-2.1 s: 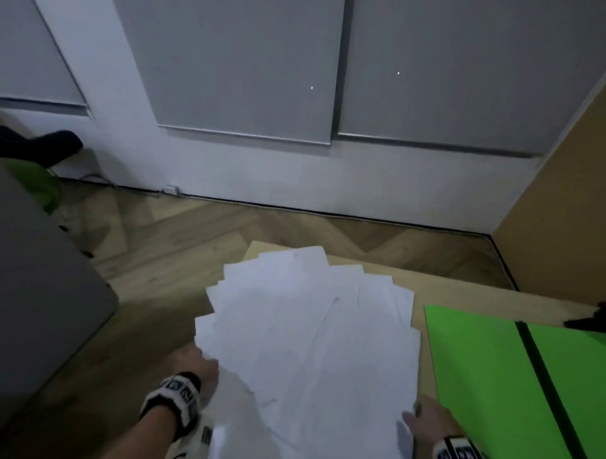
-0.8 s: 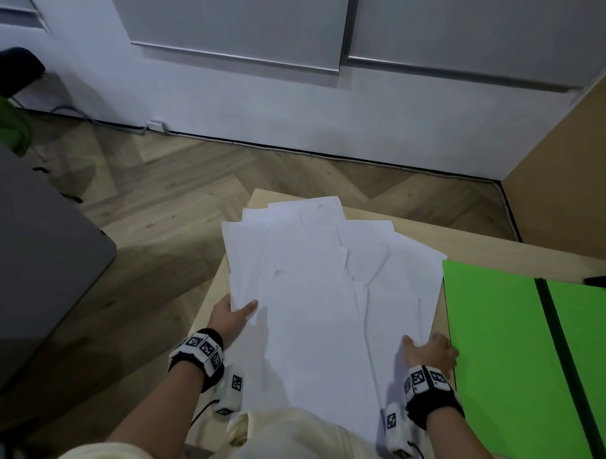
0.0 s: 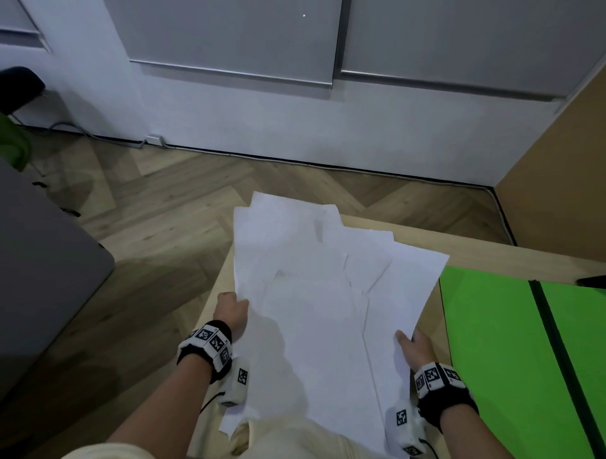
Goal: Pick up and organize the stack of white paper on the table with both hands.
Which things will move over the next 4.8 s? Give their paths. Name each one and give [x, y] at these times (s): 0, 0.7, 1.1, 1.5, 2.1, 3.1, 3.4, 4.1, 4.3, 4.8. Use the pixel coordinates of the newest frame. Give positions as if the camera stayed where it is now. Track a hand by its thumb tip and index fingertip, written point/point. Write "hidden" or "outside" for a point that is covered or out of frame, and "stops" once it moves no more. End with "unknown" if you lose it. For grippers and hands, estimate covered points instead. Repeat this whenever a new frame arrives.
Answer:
stack of white paper: [322, 317] [319, 322] [328, 319] [330, 315] [321, 307] [334, 315] [363, 222] [389, 194] [362, 241] [353, 237]
left hand: [244, 306]/[241, 311] [262, 306]/[257, 304] [286, 295]/[265, 292] [258, 298]/[258, 298] [270, 307]/[264, 302] [293, 316]/[289, 305] [309, 248]/[308, 236] [323, 230]/[318, 205] [322, 261]/[322, 228] [327, 243]/[314, 208]
right hand: [399, 335]/[401, 334] [374, 325]/[374, 331] [383, 326]/[397, 322] [395, 320]/[406, 314] [368, 297]/[377, 300] [356, 323]/[363, 315] [409, 261]/[416, 248] [424, 246]/[438, 237] [404, 264]/[413, 252] [399, 248]/[410, 240]

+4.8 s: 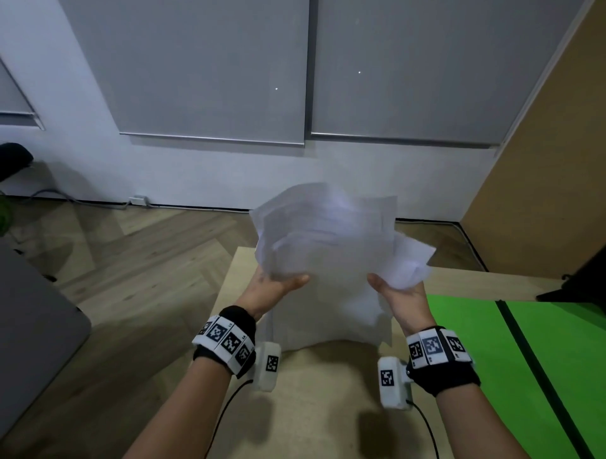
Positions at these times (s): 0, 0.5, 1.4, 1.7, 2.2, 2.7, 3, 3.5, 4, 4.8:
stack of white paper: [329, 270] [338, 281] [343, 299] [342, 299] [350, 303] [342, 307] [338, 309] [340, 293] [345, 290] [339, 334]
single white paper sheet: hidden hidden hidden hidden hidden hidden hidden [296, 193] [310, 220] [289, 252]
left hand: [307, 276]/[294, 248] [302, 245]/[300, 239] [306, 240]/[299, 242] [305, 240]/[300, 252] [324, 271]/[307, 252] [333, 269]/[324, 262] [327, 280]/[318, 274] [243, 308]/[249, 286] [268, 278]/[272, 271] [261, 252]/[263, 266]
right hand: [370, 276]/[378, 268] [376, 279]/[384, 270] [368, 310]/[373, 287] [378, 292]/[377, 284] [407, 261]/[401, 271] [362, 283]/[376, 260] [378, 277]/[369, 270] [426, 276]/[415, 276] [408, 296]/[404, 294] [404, 309]/[401, 302]

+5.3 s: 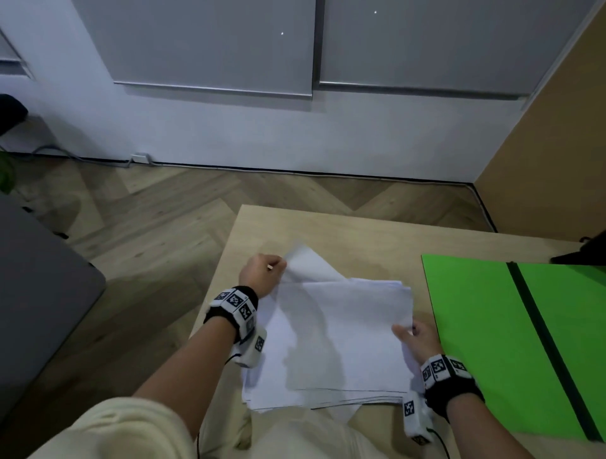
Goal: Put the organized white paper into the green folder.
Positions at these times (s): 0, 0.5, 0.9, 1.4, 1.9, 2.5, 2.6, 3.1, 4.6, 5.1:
stack of white paper: [331, 341] [326, 348] [322, 356] [323, 345] [334, 258] [341, 264] [341, 263] [339, 265] [338, 251] [340, 278]
single white paper sheet: [308, 269] [333, 234] [312, 258] [321, 332] hidden hidden hidden hidden hidden hidden
left hand: [284, 261]/[282, 274] [294, 198]/[292, 207] [223, 239]/[229, 248] [256, 314]/[246, 313] [272, 246]/[266, 238] [279, 226]/[263, 230] [279, 221]/[261, 229] [279, 214]/[250, 223] [267, 252]/[272, 246] [274, 243]/[284, 240]
right hand: [393, 329]/[391, 325] [386, 347]/[390, 341] [391, 345]/[390, 338] [371, 329]/[378, 329] [395, 274]/[395, 269] [412, 251]/[404, 257] [408, 256]/[405, 259] [375, 289]/[385, 276] [399, 261]/[403, 261] [394, 277]/[401, 281]

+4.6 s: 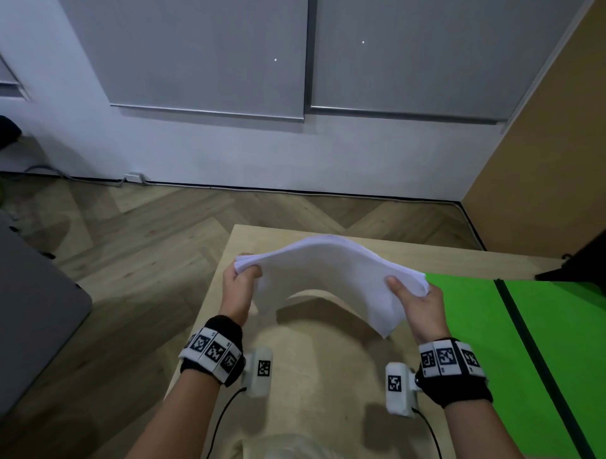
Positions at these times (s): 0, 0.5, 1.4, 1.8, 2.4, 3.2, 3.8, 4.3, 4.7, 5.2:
stack of white paper: [329, 272] [332, 298] [326, 289] [327, 286] [330, 282] [319, 314] [314, 259] [319, 302] [316, 304] [325, 258]
left hand: [260, 273]/[264, 267] [267, 264]/[276, 261] [308, 266]/[308, 248] [288, 236]/[305, 249] [304, 239]/[309, 239] [302, 288]/[293, 286] [250, 243]/[251, 236] [264, 298]/[266, 286] [284, 259]/[286, 259] [264, 219]/[262, 212]
right hand: [389, 280]/[393, 281] [385, 296]/[392, 300] [361, 276]/[362, 269] [393, 240]/[366, 266] [369, 247]/[362, 243] [360, 263]/[358, 272] [380, 253]/[380, 257] [384, 288]/[380, 285] [363, 292]/[366, 295] [378, 266]/[369, 257]

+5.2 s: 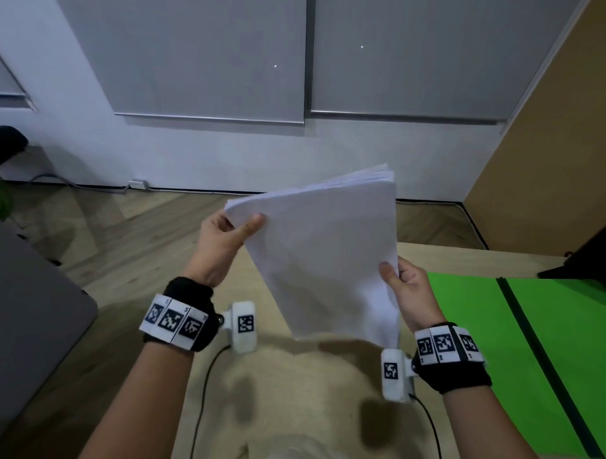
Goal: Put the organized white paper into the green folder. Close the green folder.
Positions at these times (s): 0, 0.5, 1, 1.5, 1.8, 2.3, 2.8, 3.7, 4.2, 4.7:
stack of white paper: [327, 257] [329, 291] [329, 292] [337, 296] [373, 314] [524, 370] [545, 404] [461, 340] [434, 337] [438, 337]
green folder with black spine: [535, 362] [535, 362] [535, 362] [535, 362] [535, 362] [535, 362] [509, 351] [374, 331] [364, 331] [366, 327]
left hand: [266, 220]/[265, 213] [299, 278]/[301, 261] [304, 284]/[304, 263] [306, 292]/[303, 297] [348, 296]/[345, 293] [401, 359]/[411, 361] [457, 369]/[439, 367] [356, 301]/[347, 296] [354, 299]/[343, 287] [373, 302]/[390, 296]
right hand: [379, 264]/[370, 256] [359, 271]/[359, 270] [383, 249]/[368, 271] [364, 282]/[367, 278] [394, 318]/[401, 308] [565, 377]/[577, 380] [588, 411]/outside [497, 336]/[506, 332] [465, 331]/[471, 327] [479, 333]/[484, 326]

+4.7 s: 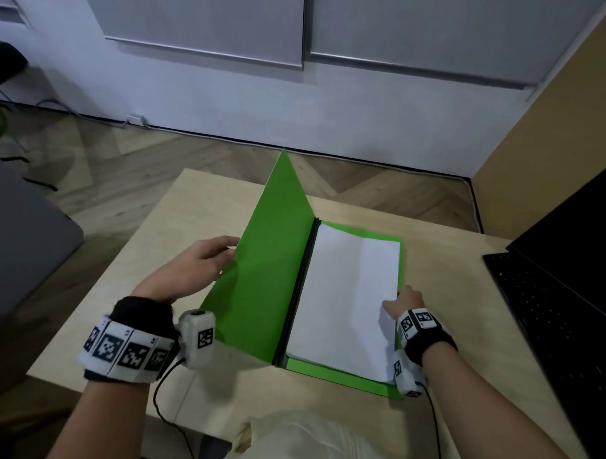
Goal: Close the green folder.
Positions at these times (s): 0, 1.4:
green folder with black spine: [298, 284] [333, 294]
left hand: [234, 249]/[252, 245] [280, 308]/[283, 309]
right hand: [384, 302]/[397, 297] [376, 340]/[375, 340]

